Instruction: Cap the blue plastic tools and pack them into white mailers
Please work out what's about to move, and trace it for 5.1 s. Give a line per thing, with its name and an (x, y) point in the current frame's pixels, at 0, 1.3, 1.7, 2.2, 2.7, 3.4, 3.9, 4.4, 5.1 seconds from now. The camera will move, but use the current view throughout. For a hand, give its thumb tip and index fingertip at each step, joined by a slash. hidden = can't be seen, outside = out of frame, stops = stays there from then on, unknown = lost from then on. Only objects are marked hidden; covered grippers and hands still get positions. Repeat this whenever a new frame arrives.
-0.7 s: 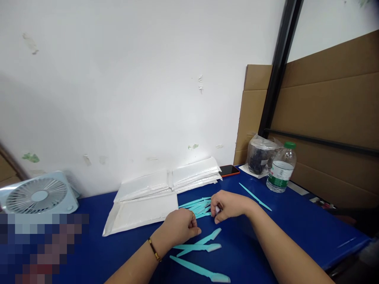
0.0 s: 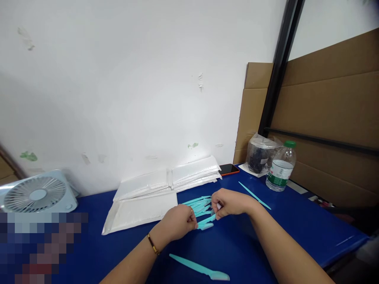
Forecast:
turquoise plastic tool: (200, 268) (203, 269) (198, 209) hidden hidden hidden hidden hidden hidden
turquoise plastic tool: hidden hidden hidden hidden (199, 199) (191, 191) (191, 192) (194, 196) (197, 191)
pile of turquoise plastic tools: (198, 206) (198, 206) (198, 206) (198, 210) (203, 227) (198, 227) stops
clear plastic cap: hidden hidden hidden hidden (214, 195) (217, 184) (208, 184) (205, 191) hidden
left hand: (194, 226)/(194, 229) (202, 264)/(201, 253) (194, 217)/(194, 220) (202, 217)/(200, 202) (205, 219)/(203, 204) (185, 198)/(188, 198) (184, 192)/(186, 200) (187, 196)/(186, 202) (189, 210)/(189, 214)
right hand: (219, 220)/(218, 214) (218, 193)/(218, 194) (210, 210)/(208, 209) (220, 192)/(220, 193) (220, 194)/(217, 193) (214, 179)/(216, 181) (211, 184)/(208, 181) (206, 193)/(202, 189) (212, 197)/(210, 196)

